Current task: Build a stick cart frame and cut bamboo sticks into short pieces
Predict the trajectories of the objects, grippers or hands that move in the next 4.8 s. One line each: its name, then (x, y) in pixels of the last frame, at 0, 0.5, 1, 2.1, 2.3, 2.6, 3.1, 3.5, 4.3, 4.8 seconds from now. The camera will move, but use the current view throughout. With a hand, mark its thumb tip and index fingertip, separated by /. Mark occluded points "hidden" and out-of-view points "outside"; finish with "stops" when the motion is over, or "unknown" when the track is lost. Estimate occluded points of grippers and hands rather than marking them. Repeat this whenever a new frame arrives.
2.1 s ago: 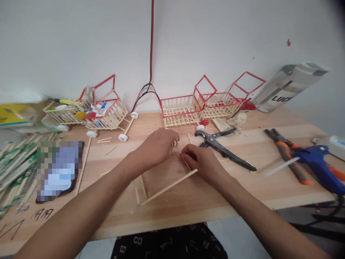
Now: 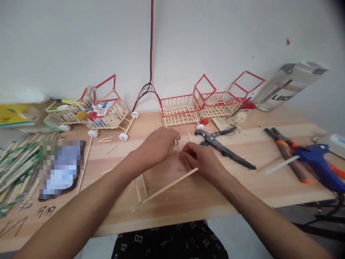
bamboo stick cart frame: (164, 175) (165, 174) (165, 173) (156, 166) (156, 166) (149, 166) (150, 171) (152, 175) (154, 177) (156, 174)
left hand: (170, 144)/(180, 141) (169, 144)/(179, 141) (169, 143)/(172, 146) (152, 126)/(155, 123) (151, 134)/(154, 130) (158, 142)/(159, 143) (159, 144)/(159, 144) (161, 146)/(161, 145) (163, 147)/(164, 141) (162, 145)/(164, 137)
right hand: (184, 154)/(184, 158) (184, 154)/(184, 158) (183, 153)/(183, 157) (179, 151)/(179, 155) (177, 149)/(177, 153) (171, 146)/(172, 151) (168, 146)/(170, 152) (172, 148)/(173, 153) stops

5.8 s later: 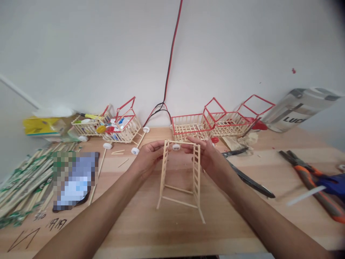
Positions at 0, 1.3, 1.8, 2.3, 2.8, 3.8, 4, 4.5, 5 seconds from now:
left hand: (172, 148)/(172, 144) (167, 148)/(171, 143) (165, 130)/(170, 136) (183, 139)/(179, 145) (180, 131)/(181, 142) (161, 160)/(166, 155) (159, 158)/(164, 154) (156, 161)/(161, 161) (154, 164)/(162, 163)
right hand: (205, 138)/(187, 138) (194, 148)/(190, 135) (194, 148)/(188, 135) (195, 152)/(188, 134) (197, 161)/(190, 133) (201, 180)/(194, 133) (207, 184)/(193, 132) (213, 181)/(191, 134) (208, 190)/(193, 139)

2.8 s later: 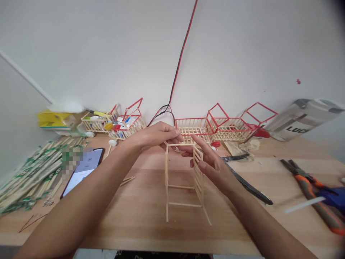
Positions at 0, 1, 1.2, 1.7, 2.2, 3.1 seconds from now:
left hand: (183, 133)/(184, 143) (165, 158)/(169, 154) (163, 157)/(167, 153) (160, 159)/(164, 159) (157, 161)/(165, 162) (146, 163)/(139, 168)
right hand: (198, 161)/(193, 135) (201, 179)/(197, 135) (206, 183)/(196, 135) (212, 180)/(194, 136) (207, 188)/(195, 141) (218, 175)/(202, 138)

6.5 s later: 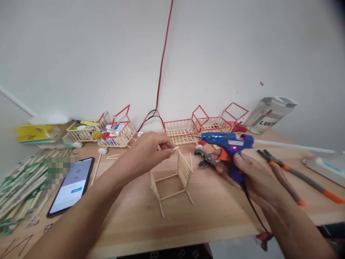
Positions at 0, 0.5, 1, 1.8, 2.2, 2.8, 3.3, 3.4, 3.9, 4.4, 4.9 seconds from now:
blue hot glue gun: (227, 145) (219, 150) (216, 150) (215, 151) (216, 151) (215, 151) (216, 151) (216, 151) (222, 151) (225, 158) (227, 159)
right hand: (231, 153)/(221, 157) (224, 157)/(212, 165) (221, 158)/(211, 167) (220, 160)/(213, 170) (221, 161)/(213, 171) (220, 160)/(215, 171) (220, 160)/(215, 171) (220, 159)/(215, 171) (225, 162)/(216, 169) (217, 170)/(212, 170) (222, 171)/(215, 172)

